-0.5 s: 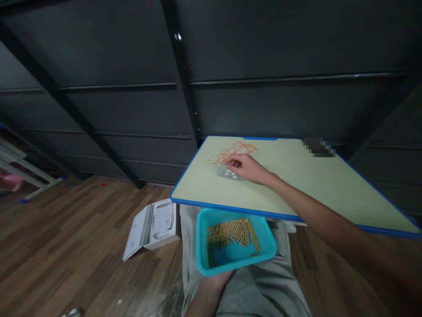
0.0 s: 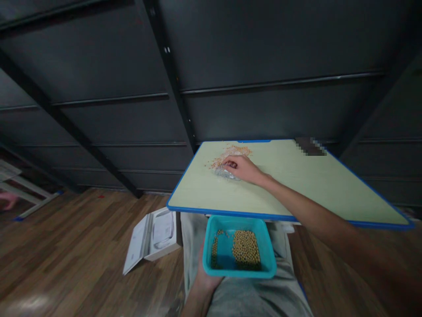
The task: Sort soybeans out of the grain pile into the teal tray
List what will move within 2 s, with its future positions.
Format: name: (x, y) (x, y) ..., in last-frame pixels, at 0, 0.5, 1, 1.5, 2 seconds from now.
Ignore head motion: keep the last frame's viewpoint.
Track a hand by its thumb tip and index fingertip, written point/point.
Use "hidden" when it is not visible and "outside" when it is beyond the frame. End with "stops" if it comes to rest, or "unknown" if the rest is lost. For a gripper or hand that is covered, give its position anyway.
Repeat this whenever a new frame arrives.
teal plastic tray with soybeans: (238, 247) (227, 244) (222, 242) stops
clear plastic protractor: (224, 172) (236, 159) (250, 150) (262, 152) (251, 149)
left hand: (217, 239)/(220, 238) (208, 241)/(207, 234) (203, 239)/(204, 236) unknown
right hand: (225, 167)/(222, 167) (239, 153)/(235, 151) (255, 144)/(253, 141) (266, 147)/(265, 145) (250, 148)/(247, 143)

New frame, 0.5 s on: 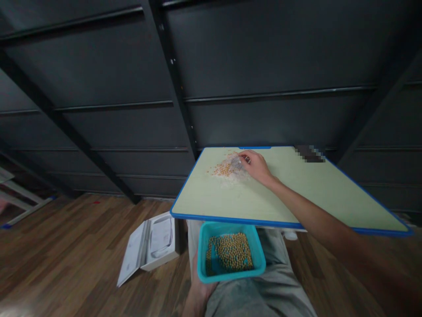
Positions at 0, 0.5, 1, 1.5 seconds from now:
clear plastic protractor: (239, 165) (252, 156) (263, 158) (253, 154)
right hand: (241, 159)/(237, 156) (257, 150)/(255, 147) (267, 153)/(266, 151) (252, 154)/(248, 149)

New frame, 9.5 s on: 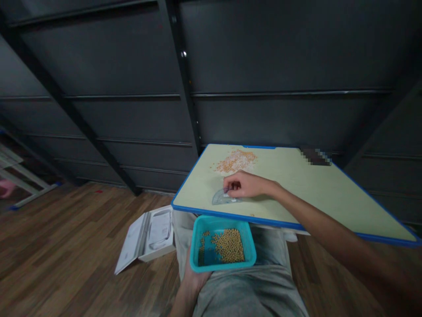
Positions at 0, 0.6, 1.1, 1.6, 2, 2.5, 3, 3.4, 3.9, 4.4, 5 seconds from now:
teal plastic tray with soybeans: (223, 244) (229, 251) (226, 246) stops
clear plastic protractor: (224, 197) (242, 207) (223, 196) (226, 177) (231, 169) (232, 169) (245, 179) (253, 180) (244, 173) (248, 173) (255, 172)
left hand: (205, 238)/(212, 235) (209, 241)/(216, 243) (209, 238)/(215, 240) (211, 241)/(215, 239) (210, 238)/(217, 236) (211, 241)/(213, 240) (211, 241)/(213, 237) (209, 240)/(213, 240) (210, 239)/(218, 235) stops
right hand: (230, 196)/(227, 195) (246, 206)/(247, 202) (226, 196)/(222, 194) (229, 177)/(225, 174) (237, 168)/(231, 164) (236, 168)/(229, 164) (246, 175)/(245, 174) (257, 177)/(255, 177) (245, 170)/(240, 170) (249, 166)/(243, 169) (260, 168)/(256, 171)

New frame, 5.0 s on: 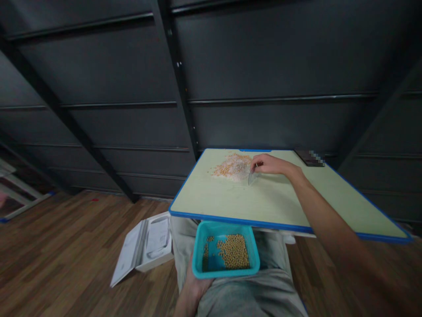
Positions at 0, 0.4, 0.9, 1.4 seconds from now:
clear plastic protractor: (252, 175) (255, 177) (243, 172) (238, 165)
right hand: (256, 171)/(253, 175) (258, 173)/(253, 176) (249, 168)/(244, 171) (245, 163)/(238, 162)

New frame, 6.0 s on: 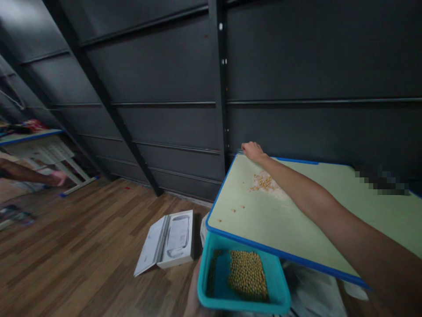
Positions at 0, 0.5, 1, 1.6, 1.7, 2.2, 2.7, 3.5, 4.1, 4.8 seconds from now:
teal plastic tray with soybeans: hidden (236, 270) (229, 263) (231, 260) (232, 262) (237, 263) (252, 268) (252, 269) (257, 270) (250, 266)
clear plastic protractor: hidden (239, 165) (229, 185) (227, 226) (229, 230) (234, 223) (261, 181) (253, 224) (254, 178) (252, 179)
right hand: (246, 149)/(242, 151) (245, 161)/(242, 163) (236, 185)/(232, 186) (234, 227)/(230, 227) (235, 230)/(231, 231) (247, 224)/(241, 224) (271, 187)/(265, 184) (267, 227)/(262, 229) (264, 179)/(259, 179) (260, 180)/(256, 180)

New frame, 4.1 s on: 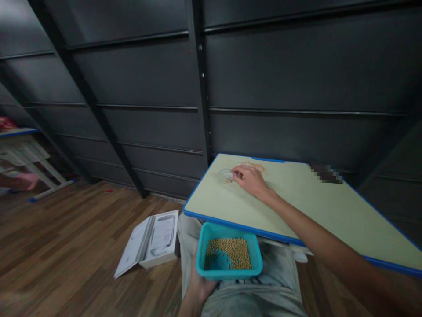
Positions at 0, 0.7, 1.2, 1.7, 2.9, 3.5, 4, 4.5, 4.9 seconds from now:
teal plastic tray with soybeans: (228, 252) (222, 249) (217, 248) (213, 247) hidden (204, 245) (193, 240) (200, 241) (204, 242)
clear plastic protractor: (227, 173) (226, 175) (227, 175) (222, 177) (214, 184) (206, 194) (194, 197) (204, 192) (204, 196)
left hand: (210, 247)/(218, 243) (206, 244)/(214, 236) (201, 245)/(210, 231) (198, 245)/(208, 233) unknown
right hand: (234, 174)/(231, 174) (233, 175)/(230, 175) (233, 176)/(230, 176) (230, 178)/(226, 177) (222, 183)/(217, 182) (215, 193)/(209, 192) (202, 196)/(197, 196) (213, 192)/(207, 193) (211, 196)/(207, 196)

